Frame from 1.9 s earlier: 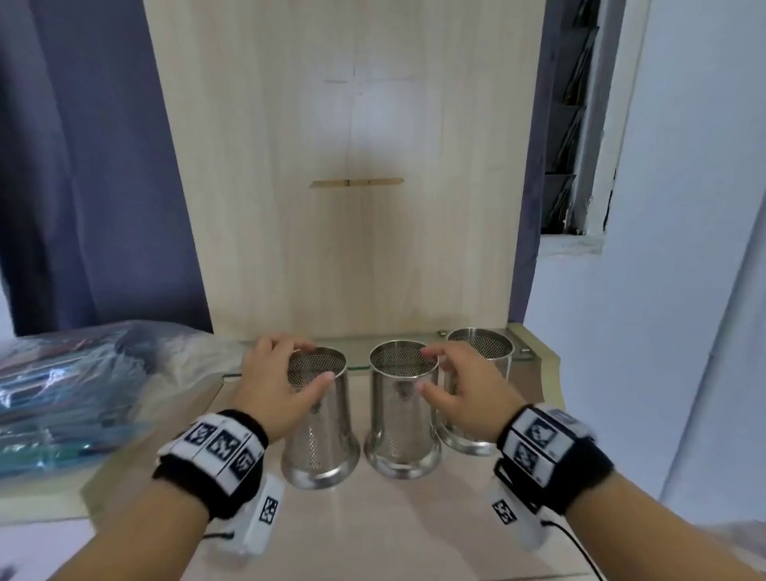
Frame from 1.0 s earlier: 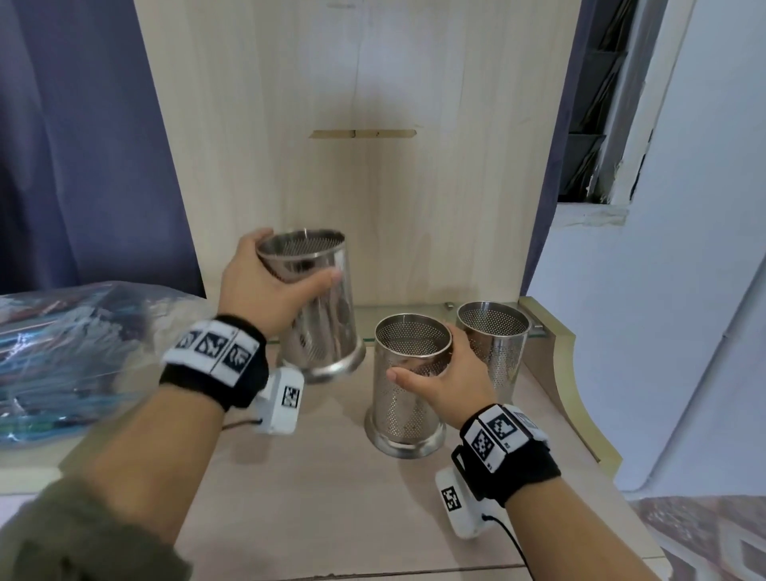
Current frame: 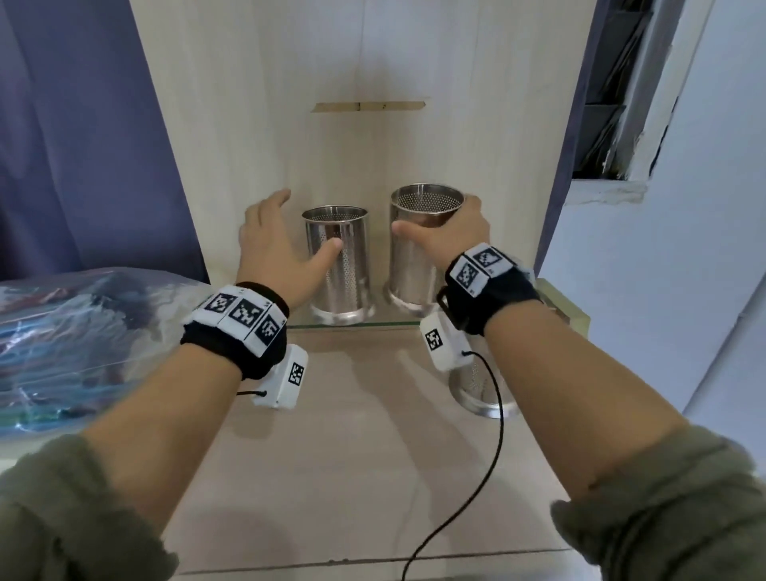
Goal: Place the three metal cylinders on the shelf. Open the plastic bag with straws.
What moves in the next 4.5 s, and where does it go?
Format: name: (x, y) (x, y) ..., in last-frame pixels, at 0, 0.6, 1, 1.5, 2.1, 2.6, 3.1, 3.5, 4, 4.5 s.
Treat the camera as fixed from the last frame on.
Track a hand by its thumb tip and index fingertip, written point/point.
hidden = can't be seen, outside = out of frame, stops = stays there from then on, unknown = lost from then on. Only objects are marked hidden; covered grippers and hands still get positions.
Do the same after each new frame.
clear plastic bag of straws: (78, 347) (78, 347) (4, 368) outside (113, 260) (278, 390) (371, 402) (368, 404) (379, 396) (388, 403)
left hand: (334, 239)/(284, 193) (236, 390)/(173, 288) (163, 373)/(143, 316) (167, 302)/(163, 305) (40, 42)/(95, 67) (144, 80)/(173, 90) (367, 147)/(328, 198) (304, 80)/(298, 107) (389, 140)/(394, 167) (431, 197)/(411, 206)
right hand: (395, 220)/(451, 198) (411, 235)/(472, 211) (461, 312)/(534, 274) (431, 331)/(498, 264) (172, 212)/(270, 133) (355, 116)/(340, 109) (398, 148)/(387, 145) (369, 186)/(382, 236) (426, 264)/(400, 209) (393, 165)/(411, 174)

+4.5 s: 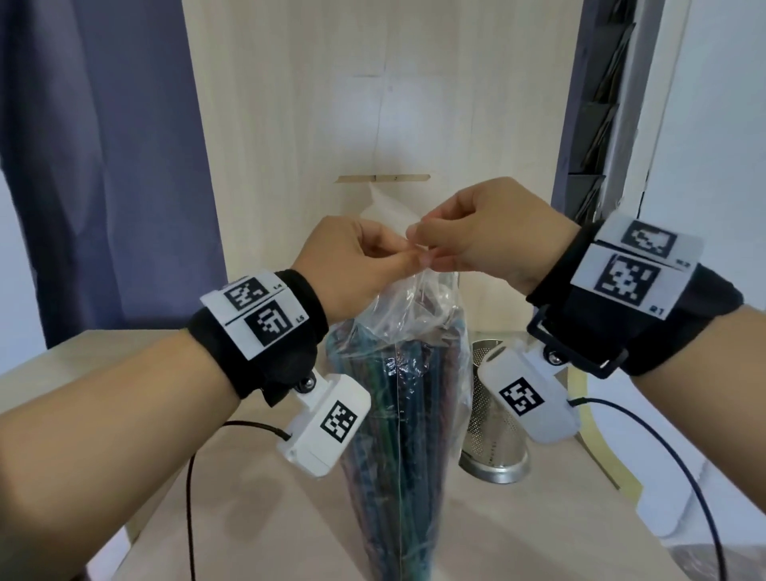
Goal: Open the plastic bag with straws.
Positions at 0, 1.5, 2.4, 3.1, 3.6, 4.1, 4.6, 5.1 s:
clear plastic bag of straws: (401, 419) (406, 432) (424, 439) (420, 417) (411, 419) (404, 435) (389, 415) (392, 433)
left hand: (435, 255)/(419, 261) (422, 264)/(426, 268) (424, 268)/(427, 280) (374, 228)/(399, 235) (351, 255)/(341, 258) (361, 384)/(330, 284) (387, 402)/(308, 275) (396, 429)/(373, 323)
right hand: (405, 231)/(418, 236) (420, 239)/(429, 263) (445, 261)/(449, 287) (483, 240)/(431, 242) (505, 259)/(511, 290) (450, 354)/(470, 317) (428, 377)/(452, 284) (398, 309)/(451, 300)

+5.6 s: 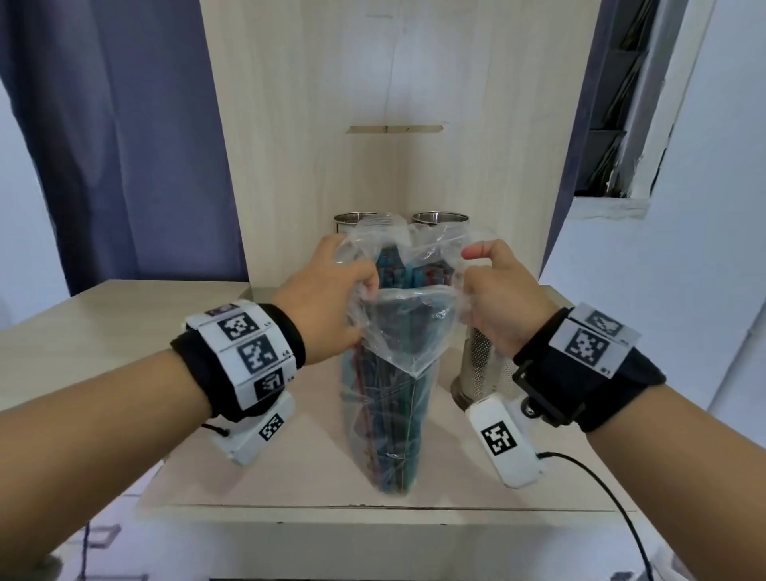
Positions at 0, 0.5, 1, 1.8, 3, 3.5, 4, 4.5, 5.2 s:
clear plastic bag of straws: (393, 359) (399, 360) (390, 361) (379, 344) (373, 331) (371, 336) (367, 340) (362, 355) (308, 345)
left hand: (368, 329)/(376, 293) (384, 334)/(359, 347) (377, 337)/(360, 273) (355, 316)/(347, 252) (360, 243)/(356, 262) (323, 231)/(344, 246) (357, 378)/(349, 276) (356, 407)/(338, 294) (295, 355)/(318, 261)
right hand: (464, 279)/(458, 253) (434, 336)/(455, 243) (427, 337)/(422, 254) (432, 267)/(431, 282) (413, 248)/(411, 255) (434, 251)/(419, 231) (398, 367)/(409, 272) (382, 393)/(401, 297) (445, 327)/(468, 269)

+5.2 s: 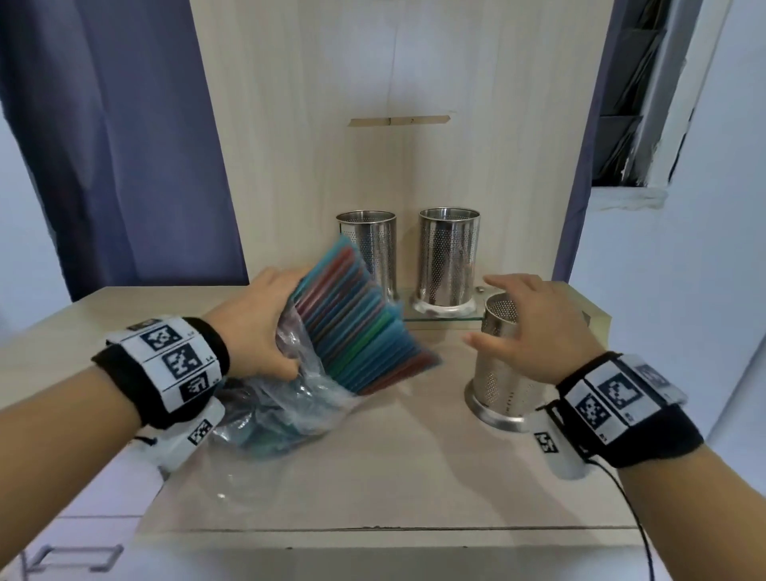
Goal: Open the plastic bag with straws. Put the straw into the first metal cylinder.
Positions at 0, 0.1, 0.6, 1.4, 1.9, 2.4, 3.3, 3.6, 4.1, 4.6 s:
perforated metal cylinder: (509, 363) (509, 363) (525, 368) (530, 370) (538, 369) (537, 367) (580, 351) stops
clear plastic bag of straws: (314, 365) (306, 379) (333, 408) (379, 413) stops
bunch of red and blue straws: hidden hidden hidden hidden hidden (456, 335) (392, 208) (430, 238) (513, 341) (507, 374)
left hand: (300, 368)/(322, 265) (297, 375)/(342, 282) (333, 481)/(358, 352) (389, 409)/(370, 341) (395, 395)/(389, 365) (461, 351)/(451, 341) (419, 164)/(411, 164) (466, 170)/(458, 179) (378, 392)/(375, 343) (380, 390)/(368, 360)
right hand: (461, 334)/(483, 270) (480, 334)/(513, 277) (497, 353)/(534, 299) (507, 358)/(535, 300) (509, 360)/(535, 298) (504, 359)/(536, 300) (468, 332)/(506, 256) (394, 320)/(403, 296) (471, 361)/(483, 381) (474, 393)/(484, 417)

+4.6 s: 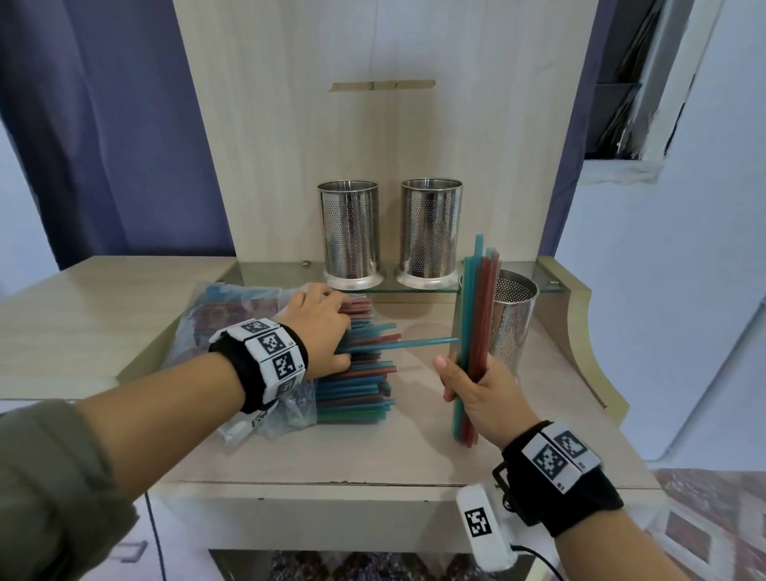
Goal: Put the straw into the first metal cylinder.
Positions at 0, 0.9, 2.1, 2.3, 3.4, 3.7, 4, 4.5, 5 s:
bunch of red and blue straws: (474, 341) (487, 325) (480, 331) (484, 338) (489, 344) (491, 343) (490, 344) (493, 299) (503, 306)
small handful of red and blue straws: hidden (372, 170) (466, 291) hidden hidden hidden hidden hidden hidden
small handful of red and blue straws: hidden hidden hidden hidden (366, 330) (387, 290) (409, 214) (451, 242) (475, 283)
left hand: (354, 357)/(346, 329) (394, 191)/(385, 194) (507, 170)/(522, 139) (491, 238)/(514, 212) (364, 341)/(357, 321) (385, 302)/(374, 300) (423, 222)/(417, 223) (478, 174)/(486, 190) (545, 111)/(507, 68)
right hand: (441, 358)/(452, 383) (443, 343)/(451, 358) (439, 359)/(441, 351) (436, 362)/(445, 351) (444, 356)/(457, 361) (449, 356)/(456, 358) (444, 355)/(456, 358) (436, 331)/(442, 304) (460, 337)/(460, 313)

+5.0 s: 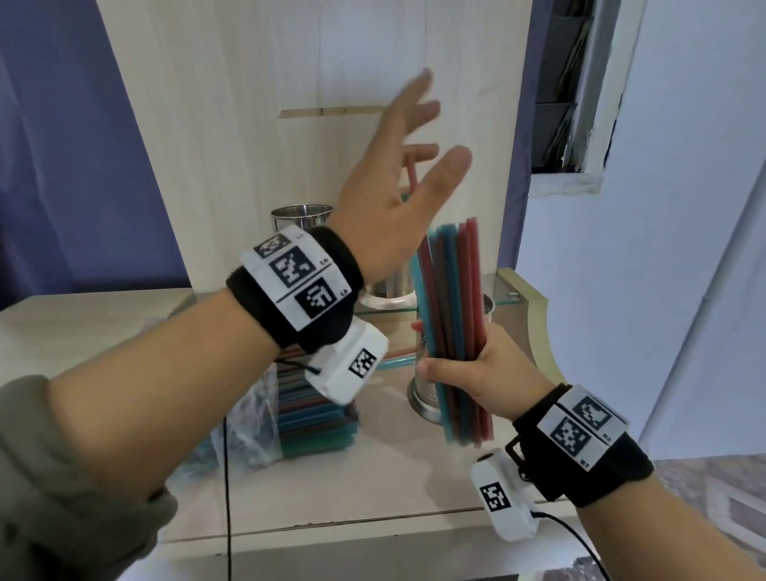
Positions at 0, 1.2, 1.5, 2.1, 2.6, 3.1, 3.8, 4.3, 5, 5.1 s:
perforated metal cylinder: (437, 383) (451, 358) (451, 359) (451, 359) (450, 362) (452, 361) (455, 346) stops
bunch of red and blue straws: (452, 329) (468, 258) (460, 274) stops
left hand: (469, 142)/(436, 99) (470, 347)/(444, 289) (472, 349)/(444, 288) (388, 373)/(368, 287) (370, 381)/(355, 355) (339, 358)/(342, 349) (301, 376)/(310, 365) (304, 398)/(297, 355) (325, 390)/(317, 360) (330, 386)/(324, 357)
right hand: (418, 361)/(416, 336) (436, 301)/(431, 293) (441, 287)/(431, 287) (468, 352)/(490, 295) (443, 350)/(482, 291) (450, 350)/(488, 292) (376, 380)/(362, 361) (357, 387)/(335, 344) (431, 405)/(432, 336) (429, 395)/(431, 330)

